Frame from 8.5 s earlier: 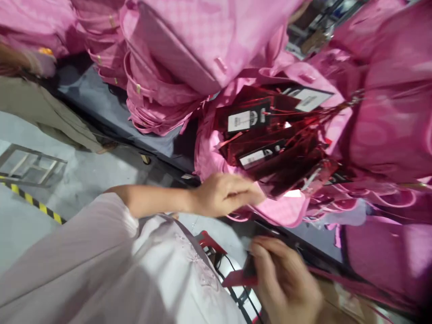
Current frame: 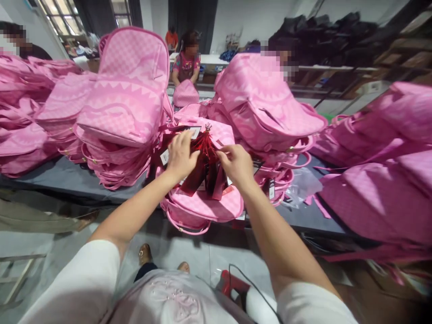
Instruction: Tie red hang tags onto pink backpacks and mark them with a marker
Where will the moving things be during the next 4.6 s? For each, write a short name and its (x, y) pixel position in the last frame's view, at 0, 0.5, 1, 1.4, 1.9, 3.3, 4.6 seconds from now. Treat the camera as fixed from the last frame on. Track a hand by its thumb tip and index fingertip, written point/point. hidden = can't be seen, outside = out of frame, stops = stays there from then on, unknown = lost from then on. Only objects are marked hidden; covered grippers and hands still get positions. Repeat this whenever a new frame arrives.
single red hang tag: (220, 182) (239, 184) (161, 263) (136, 225) (152, 212) (140, 208) (150, 215)
left hand: (195, 150)/(193, 132) (208, 140)/(200, 123) (169, 153)/(178, 169) (142, 212)/(144, 215) (151, 206)/(158, 207) (146, 196)/(148, 194) (157, 207)/(158, 211)
right hand: (220, 154)/(220, 154) (234, 162)/(230, 163) (170, 271)/(163, 268) (140, 217)/(141, 221) (161, 213)/(165, 206) (150, 209)/(156, 215) (155, 204)/(157, 208)

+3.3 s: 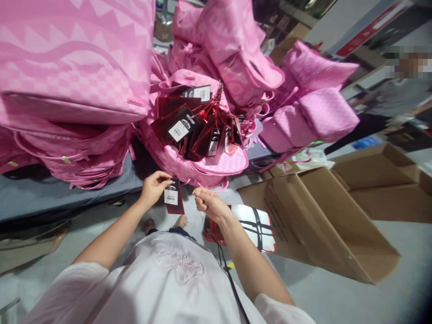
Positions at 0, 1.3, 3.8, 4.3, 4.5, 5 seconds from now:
single red hang tag: (173, 196) (183, 197) hidden (189, 200) (187, 197) hidden
left hand: (171, 182)/(170, 179) (185, 188)/(187, 190) (186, 192)/(190, 190) (184, 190)/(188, 191) (184, 188)/(186, 189) (186, 186)/(189, 188)
right hand: (195, 192)/(194, 195) (188, 185)/(189, 188) unknown

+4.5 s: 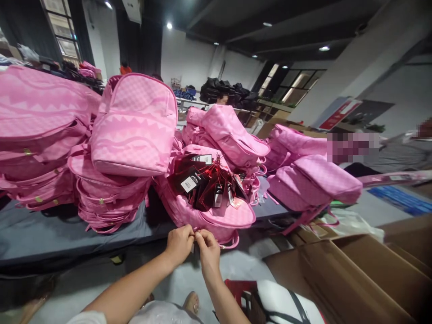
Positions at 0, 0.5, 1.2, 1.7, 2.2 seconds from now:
single red hang tag: (194, 247) hidden hidden (202, 239) hidden
left hand: (192, 237)/(194, 240) (194, 235)/(197, 238) (195, 234)/(197, 236) (195, 203)/(194, 199) (169, 178)/(157, 172)
right hand: (198, 233)/(197, 237) (200, 231)/(199, 234) (201, 230)/(200, 234) (220, 173)/(226, 165) (208, 161)/(206, 155)

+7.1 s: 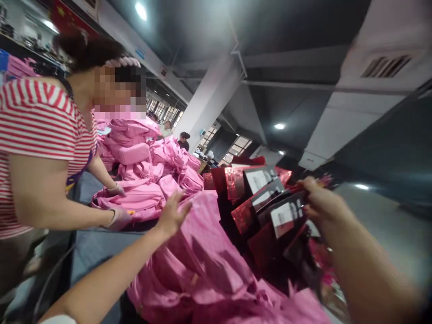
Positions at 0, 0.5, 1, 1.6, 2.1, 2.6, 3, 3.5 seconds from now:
bundle of red hang tags: (270, 214) (228, 232) (227, 239) (218, 234) (218, 233) outside hidden hidden
single red hang tag: hidden hidden hidden (251, 276) outside hidden hidden hidden
left hand: (190, 203)/(186, 191) (187, 196)/(188, 187) (234, 205)/(235, 196) (251, 222)/(244, 211) (250, 212)/(246, 211) unknown
right hand: (302, 182)/(299, 184) (244, 203)/(243, 205) (258, 207)/(256, 213) (244, 230)/(242, 231) unknown

